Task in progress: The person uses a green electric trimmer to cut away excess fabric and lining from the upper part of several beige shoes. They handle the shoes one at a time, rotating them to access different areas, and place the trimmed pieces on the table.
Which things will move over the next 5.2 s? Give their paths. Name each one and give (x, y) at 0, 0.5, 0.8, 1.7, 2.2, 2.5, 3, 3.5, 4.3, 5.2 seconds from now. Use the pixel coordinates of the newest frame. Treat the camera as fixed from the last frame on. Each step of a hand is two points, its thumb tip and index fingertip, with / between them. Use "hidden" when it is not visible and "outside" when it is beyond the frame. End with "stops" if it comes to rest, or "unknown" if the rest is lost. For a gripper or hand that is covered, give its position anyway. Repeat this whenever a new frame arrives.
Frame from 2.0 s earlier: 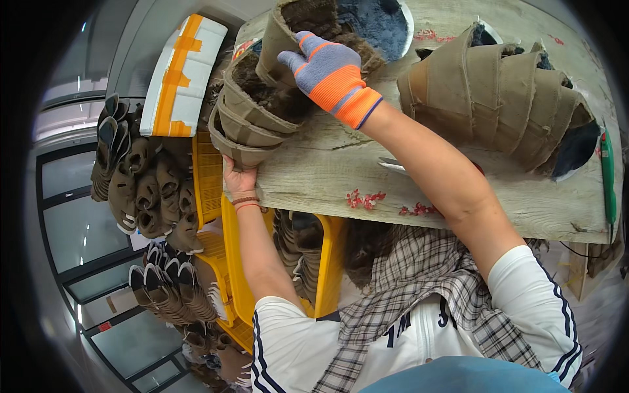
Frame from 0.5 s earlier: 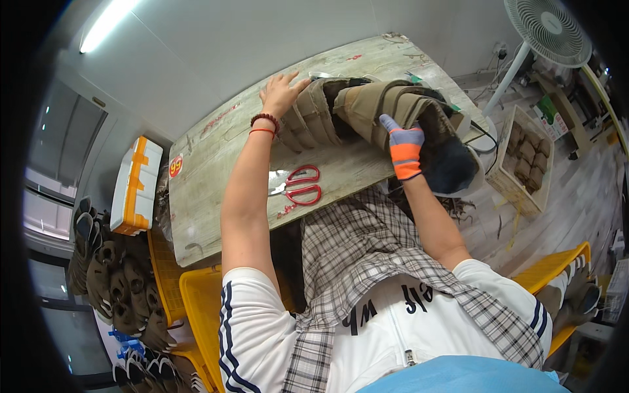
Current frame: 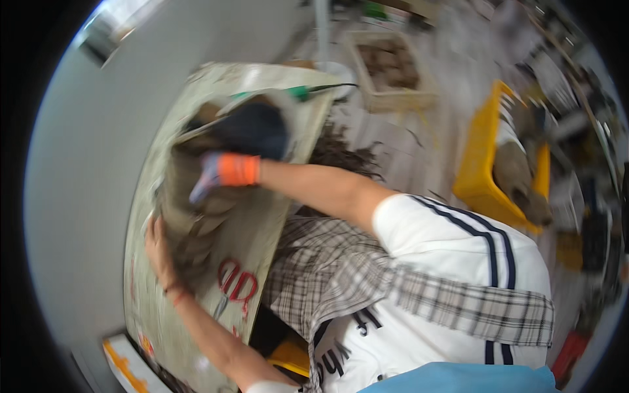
long stack of beige shoe uppers: (201, 187) (177, 200) (169, 203) stops
short stack of beige shoe uppers: (511, 162) (511, 162) (511, 162) (511, 162) (511, 162) (511, 162) (511, 162) (511, 162) (511, 162) (416, 112)
yellow plastic crate: (499, 162) (499, 162) (499, 162) (509, 167) (472, 164) (467, 162) (465, 167) (456, 161) (434, 160) (434, 160)
left hand: (158, 219)/(154, 213) (151, 230)/(135, 233) (145, 239)/(131, 239) (210, 287)/(202, 278) (219, 281)/(217, 271) (243, 271)/(240, 261) (252, 273)/(248, 261) (283, 231)/(285, 220) (320, 210)/(325, 201) (321, 173)/(323, 165)
right hand: (197, 202)/(213, 187) (182, 199)/(200, 169) (369, 155)/(371, 141) (472, 181)/(472, 184) (407, 110)/(403, 106) (442, 147)/(446, 146) (447, 215)/(444, 210) (409, 199)/(406, 192) (441, 145)/(438, 151) (419, 133)/(421, 125)

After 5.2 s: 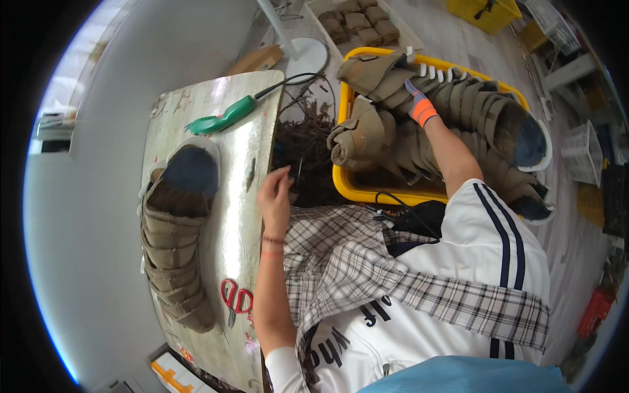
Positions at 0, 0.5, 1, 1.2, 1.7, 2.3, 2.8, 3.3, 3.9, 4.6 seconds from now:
short stack of beige shoe uppers: (383, 79) (379, 81) (201, 239) (199, 262) (184, 221) (189, 227) stops
beige fur-lined shoe upper: hidden hidden hidden hidden hidden (199, 342) (228, 341) (226, 341) (237, 345) (236, 337)
green electric trimmer: (224, 117) (224, 117) (224, 117) (224, 117) (224, 117) (224, 117) (220, 96) (202, 179) (241, 285) (251, 303)
left hand: (287, 178)/(288, 169) (364, 124)/(349, 94) (255, 253)/(242, 235) (232, 274)/(218, 263) (196, 250)/(195, 244) (220, 372)/(210, 364) (240, 374)/(228, 368) (238, 373)/(228, 369) (243, 376)/(233, 372) (238, 369)/(228, 359)
right hand: (400, 97)/(400, 87) (428, 90)/(422, 83) (260, 155)/(251, 146) (215, 216)/(207, 205) (191, 166)/(192, 142) (232, 228)/(228, 224) (234, 102)/(239, 84) (216, 184)/(214, 172) (264, 271)/(233, 268) (274, 289)/(245, 282)

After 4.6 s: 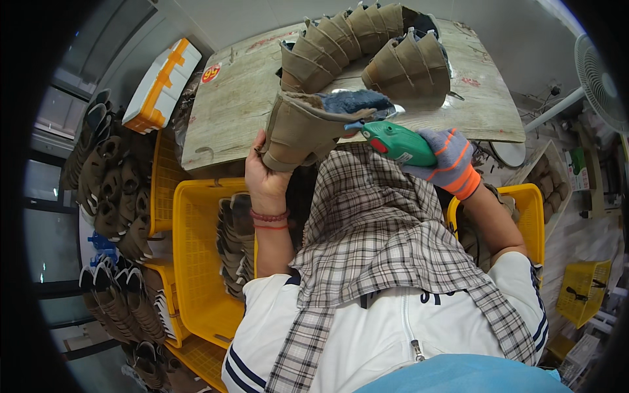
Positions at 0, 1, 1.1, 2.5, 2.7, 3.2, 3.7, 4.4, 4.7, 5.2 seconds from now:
beige fur-lined shoe upper: (310, 126) (270, 106) (262, 100) (329, 193) (334, 196) (336, 200) (335, 199) (330, 199) (330, 198) (329, 205)
green electric trimmer: (398, 142) (334, 123) (326, 115) (384, 127) (388, 115) (386, 123) stops
red-handled scissors: (331, 119) (331, 119) (331, 119) (331, 119) (331, 119) (329, 121) (352, 129) (352, 165) (351, 166) (348, 178)
left hand: (258, 132)/(273, 119) (292, 143)/(280, 125) (298, 139)/(291, 127) (276, 190)/(291, 195) (279, 196)/(291, 196) (279, 202)/(292, 195) (281, 198)/(291, 194) (283, 195)/(294, 190) (283, 195)/(294, 189) (284, 208)/(297, 206)
right hand: (407, 164)/(419, 135) (353, 150)/(366, 114) (346, 144)/(360, 110) (397, 138)/(407, 120) (394, 121)/(400, 100) (347, 121)/(342, 108) (363, 135)/(365, 122) (366, 168)/(363, 154) (366, 169)/(361, 156) (357, 183)/(362, 171)

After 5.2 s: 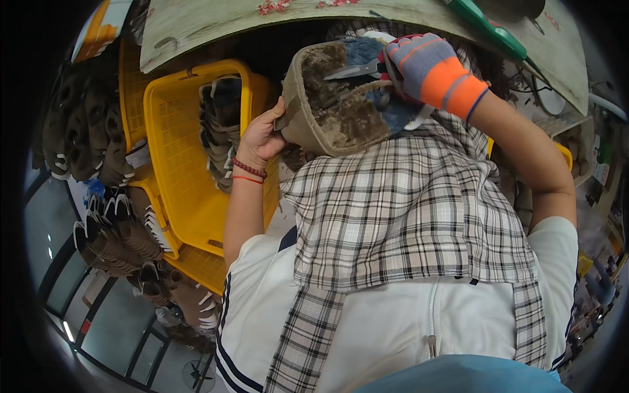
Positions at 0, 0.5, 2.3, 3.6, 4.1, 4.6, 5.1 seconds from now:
beige fur-lined shoe upper: (342, 96) (338, 105) (382, 81) (395, 93) (402, 98) stops
red-handled scissors: (378, 67) (378, 79) (464, 55) (482, 54) (489, 89) (503, 71) (494, 85)
left hand: (276, 100)/(295, 95) (274, 113)/(295, 111) (369, 119)/(331, 97) (362, 67)/(362, 70) (375, 76)/(374, 77) (376, 79)/(374, 80) (367, 73)/(368, 72)
right hand: (388, 74)/(398, 59) (388, 84)/(394, 66) (454, 63)/(436, 53) (469, 70)/(474, 39) (510, 138)/(510, 74) (514, 104)/(513, 58) (510, 116)/(519, 72)

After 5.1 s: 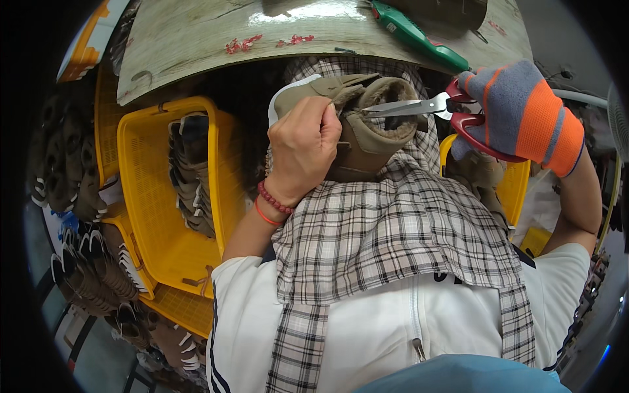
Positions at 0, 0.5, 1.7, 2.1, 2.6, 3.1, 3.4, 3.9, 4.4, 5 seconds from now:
beige fur-lined shoe upper: (359, 126) (357, 126) (212, 85) outside hidden hidden hidden outside outside outside
red-handled scissors: (444, 105) (444, 108) (513, 65) (512, 56) stops
left hand: (329, 107)/(330, 106) (333, 108)/(330, 111) (168, 111)/(179, 95) (260, 27)/(264, 9) outside outside outside (114, 95)/(125, 81) (118, 69)/(122, 70) (125, 30)/outside
right hand: (461, 131)/(468, 90) (461, 124)/(469, 98) (508, 67)/(514, 73) (490, 8)/outside unknown

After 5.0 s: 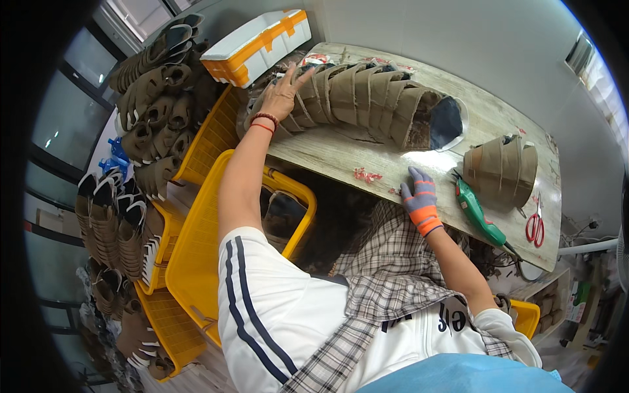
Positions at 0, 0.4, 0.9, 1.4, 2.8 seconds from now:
long stack of beige shoe uppers: (349, 98) (349, 98) (349, 98) (346, 97) (369, 56)
beige fur-lined shoe upper: (432, 120) (432, 120) (432, 120) (434, 117) (447, 59)
left hand: (283, 92)/(308, 71) (346, 82)/(311, 75) (355, 84)/(388, 75) (243, 137)/(244, 139) (295, 46)/(295, 47)
right hand: (404, 186)/(410, 168) (402, 185)/(406, 175) (401, 185)/(404, 176) (413, 102)/(416, 107) (414, 45)/(413, 47)

